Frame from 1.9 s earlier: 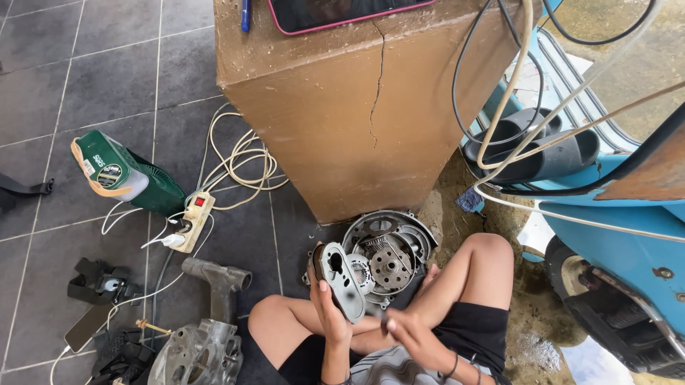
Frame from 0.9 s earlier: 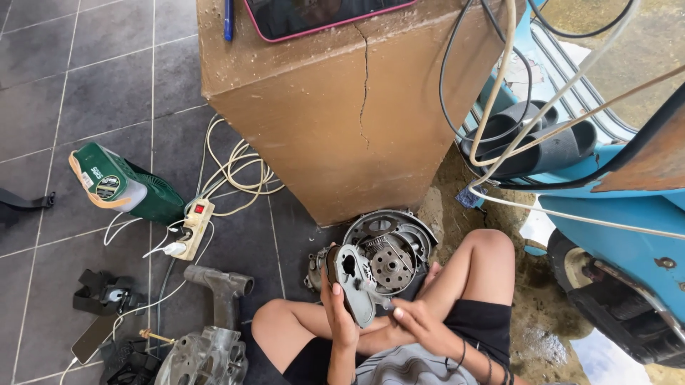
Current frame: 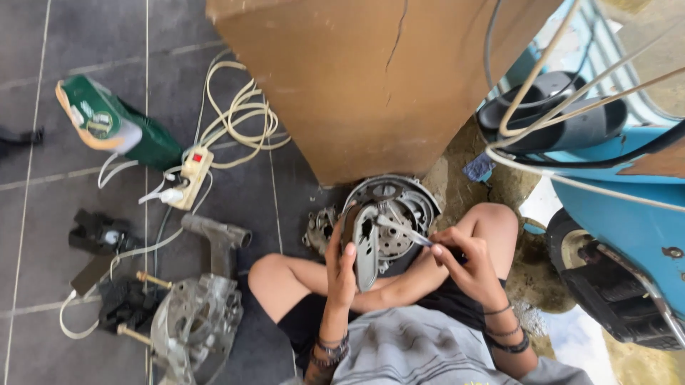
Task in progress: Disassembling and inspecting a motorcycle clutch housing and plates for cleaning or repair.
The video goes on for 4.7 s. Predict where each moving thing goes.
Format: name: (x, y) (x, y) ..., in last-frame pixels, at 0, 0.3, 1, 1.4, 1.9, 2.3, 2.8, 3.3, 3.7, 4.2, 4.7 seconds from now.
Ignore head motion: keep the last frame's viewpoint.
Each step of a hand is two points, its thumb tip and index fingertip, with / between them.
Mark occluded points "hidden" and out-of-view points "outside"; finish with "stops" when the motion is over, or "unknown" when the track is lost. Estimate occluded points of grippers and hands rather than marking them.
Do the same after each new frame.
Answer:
oval metal air filter: (363, 245) (366, 240) (377, 238) (364, 235) (373, 236) (374, 245) (355, 250) (369, 254) (368, 255) (363, 247) (365, 249)
blue and white toothbrush: (422, 241) (422, 236) (437, 229) (415, 237) (435, 232) (421, 253) (418, 257) (415, 249) (408, 256) (397, 252) (405, 250)
left hand: (354, 240)/(351, 208) (360, 238)/(360, 203) (368, 236)/(369, 202) (366, 238)/(353, 200) (383, 246)/(369, 205) (379, 258)/(372, 210) (342, 250)/(346, 214) (351, 253)/(350, 200) (348, 251)/(350, 199) (344, 238)/(346, 196) (350, 238)/(351, 198)
right hand: (434, 244)/(430, 243) (430, 242)/(434, 235) (435, 232)/(442, 225) (426, 236)/(426, 236) (437, 236)/(444, 232) (435, 246)/(434, 267) (429, 257)/(431, 268) (418, 252)/(409, 231) (418, 261)/(407, 246) (411, 261)/(399, 247) (415, 257)/(405, 245)

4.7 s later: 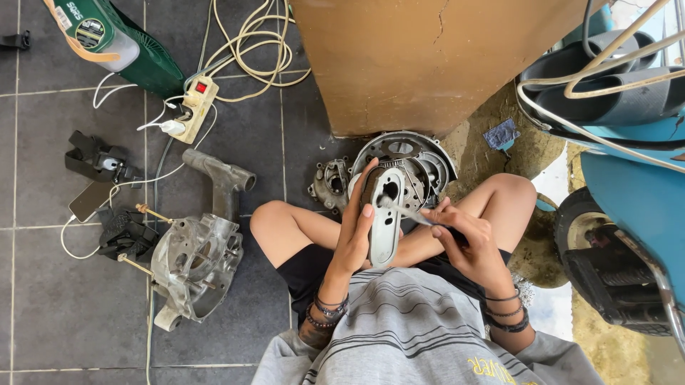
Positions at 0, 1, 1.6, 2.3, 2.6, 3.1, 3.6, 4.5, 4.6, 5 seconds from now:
oval metal air filter: (383, 216) (382, 213) (387, 212) (386, 215) (377, 205) (370, 205) (380, 209) (376, 215) stops
blue and white toothbrush: (423, 220) (418, 222) (453, 209) (419, 226) (405, 238) (403, 246) (406, 234) stops
left hand: (369, 202)/(372, 159) (367, 200)/(372, 159) (376, 203)/(374, 158) (376, 207)/(370, 161) (368, 201)/(355, 159) (361, 200)/(348, 158) (373, 205)/(366, 161) (361, 205)/(365, 166) stops
right hand: (433, 229)/(423, 215) (428, 229)/(418, 215) (457, 224)/(452, 201) (426, 233)/(418, 214) (414, 246)/(407, 225) (408, 255)/(401, 227) (411, 244)/(407, 215) (410, 245)/(407, 218) stops

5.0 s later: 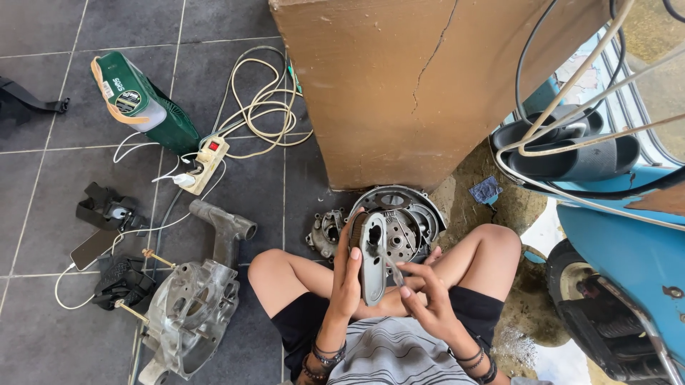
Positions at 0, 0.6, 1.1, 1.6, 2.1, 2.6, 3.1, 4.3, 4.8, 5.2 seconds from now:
oval metal air filter: (371, 257) (374, 258) (371, 258) (372, 259) (367, 259) (370, 260) (373, 261) (367, 255) (357, 251) (383, 270)
blue and white toothbrush: (398, 278) (402, 273) (400, 277) (398, 280) (391, 292) (391, 287) (392, 283) (388, 293) (383, 306) (400, 290)
left hand: (357, 248)/(361, 214) (359, 249)/(364, 215) (356, 249)/(362, 215) (357, 249)/(364, 215) (352, 247)/(360, 214) (355, 249)/(361, 216) (358, 250)/(364, 216) (352, 244)/(357, 214) (342, 240)/(346, 208) (372, 260)/(377, 226)
right hand: (403, 291)/(399, 265) (405, 287)/(403, 261) (404, 290)/(400, 265) (405, 292)/(401, 267) (397, 300)/(393, 284) (395, 297)/(392, 280) (396, 294)/(392, 275) (390, 301)/(388, 285) (386, 313)/(384, 295) (401, 300)/(399, 280)

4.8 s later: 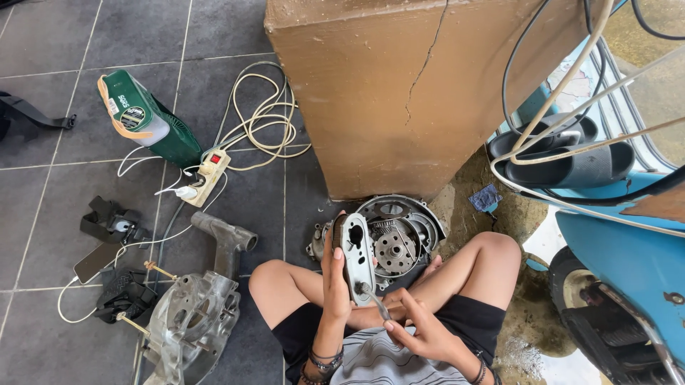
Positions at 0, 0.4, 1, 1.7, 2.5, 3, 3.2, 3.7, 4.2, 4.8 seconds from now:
oval metal air filter: (356, 259) (382, 278) (370, 277) (364, 255) (369, 239) (365, 239) (355, 237) stops
blue and white toothbrush: (384, 313) (400, 297) (400, 302) (392, 287) (392, 267) (403, 261) (385, 284) (385, 284) (388, 278) (388, 284)
left hand: (341, 248)/(345, 217) (371, 267)/(375, 234) (354, 267)/(357, 233) (346, 245)/(351, 218) (354, 229)/(356, 206) (352, 230)/(353, 202) (340, 230)/(340, 202) (346, 233)/(344, 203) stops
right hand: (387, 321)/(385, 303) (402, 308)/(399, 288) (402, 315)/(400, 295) (396, 296)/(391, 280) (395, 276)/(390, 247) (402, 272)/(404, 244) (388, 289)/(383, 262) (384, 293)/(380, 267) stops

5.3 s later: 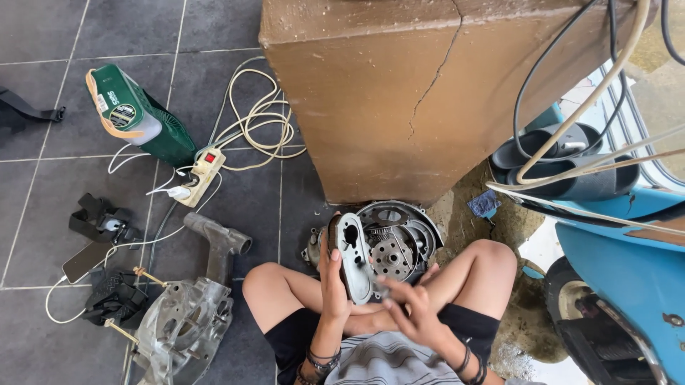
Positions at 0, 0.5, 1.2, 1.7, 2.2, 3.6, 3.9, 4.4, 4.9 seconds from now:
oval metal air filter: (352, 259) (355, 263) (358, 266) (351, 264) (357, 268) (342, 261) (357, 267) (360, 267) (363, 271)
blue and white toothbrush: (383, 293) (379, 315) (386, 295) (386, 300) (383, 314) (373, 315) (380, 305) (386, 300) (386, 287)
left hand: (339, 252)/(339, 221) (340, 255)/(341, 222) (344, 259)/(346, 224) (336, 257)/(339, 223) (341, 259)/(346, 224) (327, 257)/(327, 220) (344, 260)/(342, 223) (349, 263)/(347, 222) (349, 266)/(347, 225)
right hand: (385, 305)/(381, 280) (382, 321)/(377, 297) (387, 312)/(381, 286) (388, 312)/(380, 287) (388, 319)/(380, 294) (377, 321)/(367, 291) (381, 310)/(374, 283) (388, 307)/(382, 279) (391, 294)/(383, 266)

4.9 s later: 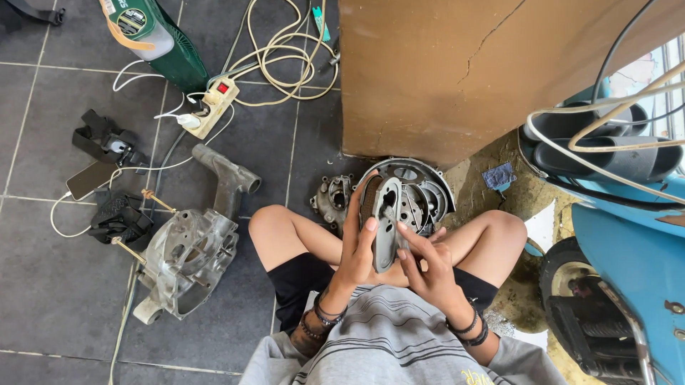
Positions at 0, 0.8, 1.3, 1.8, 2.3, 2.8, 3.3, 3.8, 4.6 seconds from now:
oval metal air filter: (382, 224) (392, 228) (386, 228) (389, 230) (392, 234) (393, 231) (393, 230) (395, 227) (372, 228)
blue and white toothbrush: (400, 243) (413, 239) (404, 248) (407, 250) (407, 242) (410, 239) (420, 237) (423, 260) (401, 239)
left hand: (368, 216)/(369, 174) (385, 225)/(390, 182) (379, 225)/(384, 182) (381, 227)/(388, 183) (385, 232)/(395, 182) (390, 232)/(396, 183) (394, 232)/(397, 185) (398, 247)/(402, 193) (366, 228)/(370, 215)
right hand: (403, 251)/(400, 222) (414, 245)/(416, 214) (408, 255)/(404, 227) (411, 257)/(406, 232) (411, 251)/(410, 228) (412, 247)/(413, 235) (417, 245)/(413, 232) (430, 252)/(409, 259) (391, 247)/(390, 240)

